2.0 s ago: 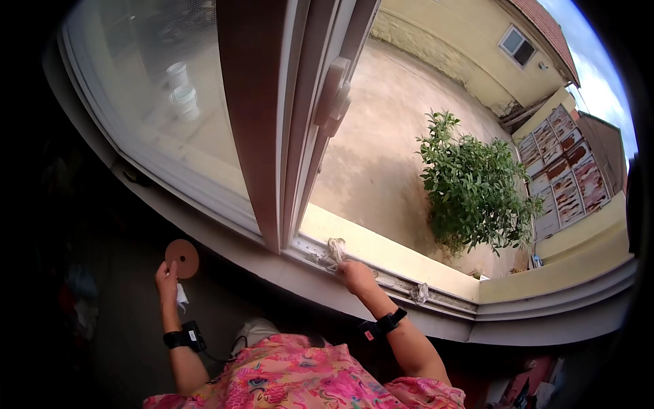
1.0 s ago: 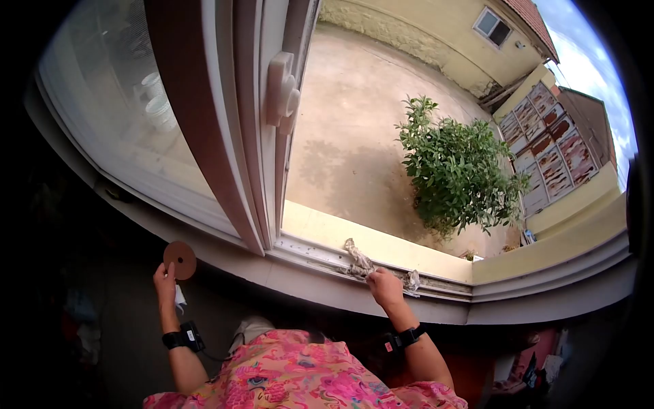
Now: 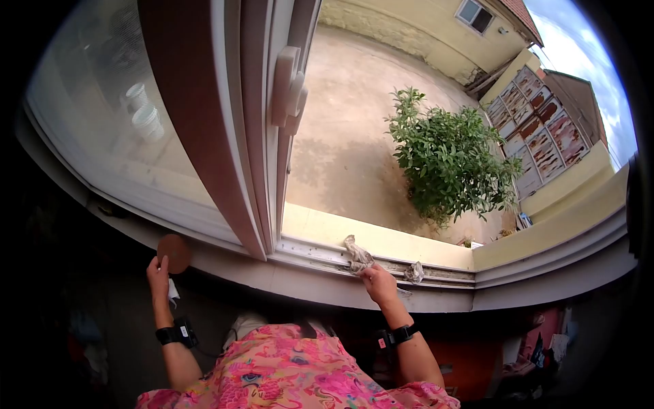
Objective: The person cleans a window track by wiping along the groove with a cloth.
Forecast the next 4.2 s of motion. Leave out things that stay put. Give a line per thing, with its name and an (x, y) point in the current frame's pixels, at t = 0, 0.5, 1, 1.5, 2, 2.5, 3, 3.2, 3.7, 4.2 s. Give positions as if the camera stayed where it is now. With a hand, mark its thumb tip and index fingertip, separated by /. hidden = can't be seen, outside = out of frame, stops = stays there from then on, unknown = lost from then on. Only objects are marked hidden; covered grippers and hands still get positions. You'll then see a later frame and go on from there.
brown round disc with center hole: (173, 254) (177, 263) (172, 271) (172, 272) (174, 270) (176, 269) (176, 271) (178, 264) (185, 261) (177, 267)
thin metal stick tool: (383, 280) (387, 284) (368, 276) hidden hidden hidden (391, 277) (391, 279) (389, 283) (382, 261)
left hand: (165, 257)/(168, 258) (168, 267)/(170, 269) (164, 275)/(167, 279) (163, 277)/(167, 279) (165, 275)/(167, 277) (168, 274)/(171, 275) (168, 274)/(170, 275) (170, 267)/(173, 268) (177, 264)/(179, 266) (169, 271)/(171, 272)
right hand: (360, 274)/(359, 275) (366, 277)/(364, 278) (349, 272)/(348, 272) (350, 271)/(349, 271) (349, 271)/(349, 270) (340, 269)/(340, 268) (370, 276)/(371, 274) (370, 275)/(371, 275) (368, 278)/(368, 277) (383, 271)/(385, 268)

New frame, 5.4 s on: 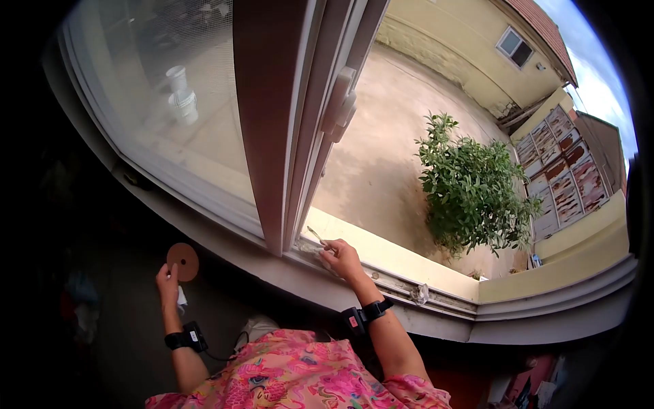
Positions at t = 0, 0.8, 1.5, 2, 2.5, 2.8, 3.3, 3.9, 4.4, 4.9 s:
brown round disc with center hole: (183, 262) (185, 260) (187, 256) (191, 251) (188, 254) (187, 255) (187, 256) (187, 256) (197, 254) (207, 255)
long dirty white cloth: (319, 253) (342, 259) (380, 279) (382, 278) (358, 266) (354, 264) (376, 276) (392, 286) (400, 284) (392, 285)
thin metal stick tool: (321, 240) (317, 246) (390, 272) (371, 268) (327, 239) (318, 235) (343, 262) (403, 273) (407, 277) (406, 283)
left hand: (175, 266)/(175, 267) (177, 263)/(177, 267) (179, 259)/(180, 261) (183, 253)/(185, 254) (180, 257)/(182, 258) (179, 259)/(180, 260) unknown
right hand: (324, 253)/(325, 246) (320, 256)/(318, 255) (393, 277)/(390, 276) (373, 277)/(376, 273) (329, 252)/(332, 250) (317, 248)/(318, 248) (346, 271)/(347, 265) (396, 287)/(402, 280) (404, 289)/(407, 284) (406, 292)/(407, 285)

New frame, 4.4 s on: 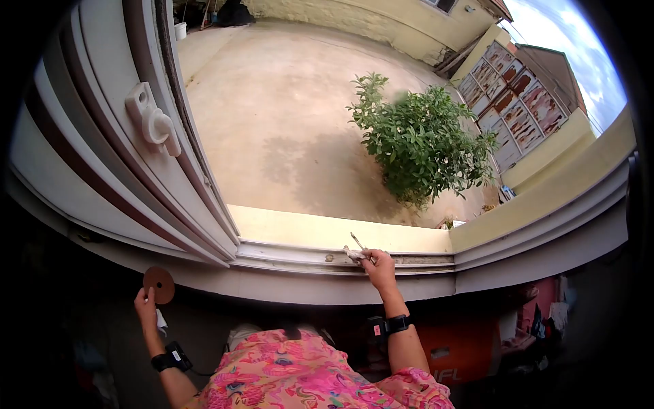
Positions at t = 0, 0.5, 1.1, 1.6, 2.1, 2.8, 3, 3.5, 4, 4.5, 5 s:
brown round disc with center hole: (158, 285) (167, 284) (167, 283) (167, 282) (165, 283) (167, 281) (166, 284) (164, 284) (164, 283) (171, 280) (170, 280)
long dirty white cloth: (357, 257) (346, 261) (340, 262) (361, 261) (349, 261) (365, 261) (333, 261) (325, 259) (344, 261) (320, 262) (320, 262)
thin metal stick tool: (362, 247) (360, 255) (373, 275) (394, 272) (382, 279) (396, 280) (359, 279) (353, 271) (379, 271) (398, 282) (406, 256)
left hand: (151, 288)/(152, 291) (159, 285)/(160, 289) (159, 284)/(160, 289) (158, 285)/(160, 289) (158, 284)/(158, 288) (159, 283)/(159, 285) (158, 284)/(159, 287) (156, 286)/(156, 292) (156, 285)/(156, 289) (163, 281)/(164, 280) (161, 281)/(161, 279)
right hand: (363, 261)/(364, 254) (363, 264)/(362, 256) (350, 273)/(351, 273) (373, 271)/(375, 269) (356, 275)/(359, 275) (371, 275)/(374, 275) (338, 274)/(341, 274) (335, 271)/(336, 271) (355, 271)/(356, 271) (374, 273)/(377, 270) (397, 267)/(402, 268)

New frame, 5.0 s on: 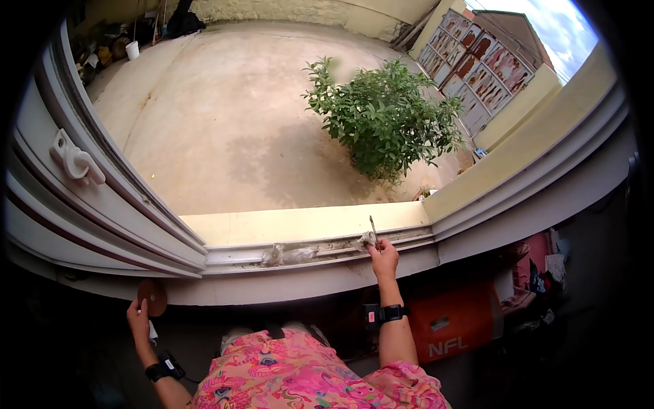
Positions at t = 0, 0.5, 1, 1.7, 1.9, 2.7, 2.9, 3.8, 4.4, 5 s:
long dirty white cloth: (289, 255) (289, 255) (287, 255) (307, 252) (346, 247) (342, 249) (341, 248) (356, 246) (360, 245) (354, 246)
small crumpled dirty wipe: (367, 241) (396, 262) (403, 261) stops
thin metal stick tool: (375, 234) (407, 255) (327, 264) (348, 257) (383, 252) (386, 259) (369, 258) (387, 262) (401, 243) (396, 242)
right hand: (368, 247)/(374, 247) (400, 260)/(406, 261) (306, 262)/(305, 262) (327, 259)/(326, 260) (367, 253)/(368, 255) (360, 259)/(361, 260) (347, 257)/(348, 259) (363, 258)/(366, 258) (372, 251)/(375, 250) (370, 250)/(370, 249)

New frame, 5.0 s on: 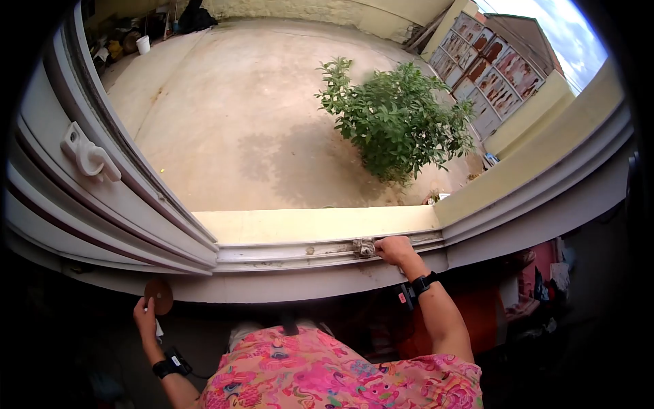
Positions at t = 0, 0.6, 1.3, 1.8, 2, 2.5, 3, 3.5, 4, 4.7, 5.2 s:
brown round disc with center hole: (158, 297) (158, 295) (157, 297) (163, 308) (166, 302) (170, 294) stops
long dirty white cloth: (364, 247) (369, 247) (387, 244) (410, 242) (388, 244) (398, 244) (399, 242) (398, 244) (390, 247) (385, 247) (385, 247)
thin metal stick tool: (406, 245) (399, 261) (418, 260) (430, 260) (405, 260) (418, 257) (415, 258) (418, 266) (402, 265) (408, 272) (413, 273)
left hand: (150, 299)/(151, 300) (150, 297)/(150, 295) (149, 298)/(150, 298) (155, 309)/(154, 316) (159, 305)/(159, 310) (162, 295)/(163, 296) stops
right hand: (380, 252)/(380, 251) (379, 259)/(381, 258) (396, 256)/(398, 255) (409, 255)/(411, 255) (385, 257)/(388, 258) (394, 255)/(397, 255) (400, 255)/(402, 255) (401, 259)/(404, 260) (383, 257)/(384, 258) (389, 262)/(391, 262) (397, 264)/(399, 265)

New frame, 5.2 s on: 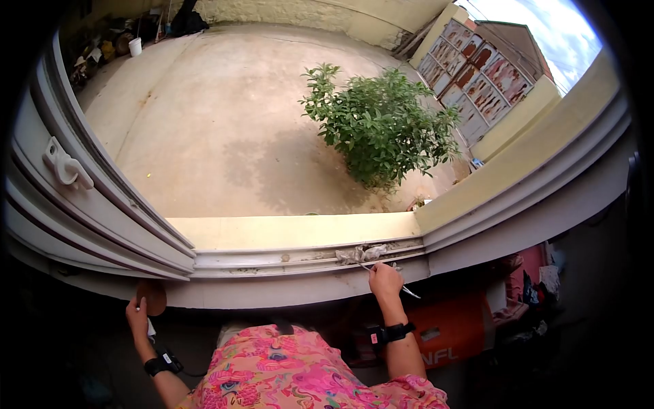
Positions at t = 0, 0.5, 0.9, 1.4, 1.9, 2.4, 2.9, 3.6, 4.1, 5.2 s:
long dirty white cloth: (361, 255) (358, 254) (359, 255) (353, 253) (338, 253) (329, 255) (356, 249) (355, 249) (365, 246) (345, 249)
thin metal stick tool: (389, 280) (379, 278) (382, 280) (375, 276) (368, 262) (353, 256) (390, 243) (388, 249) (391, 250) (367, 257)
right hand: (373, 271)/(375, 272) (363, 264)/(366, 265) (365, 272)/(368, 273) (356, 267)/(359, 267) (339, 261)/(342, 260) (336, 256)/(334, 257) (368, 252)/(367, 250) (365, 256)/(365, 253) (373, 255)/(374, 253) (349, 258)/(350, 258)

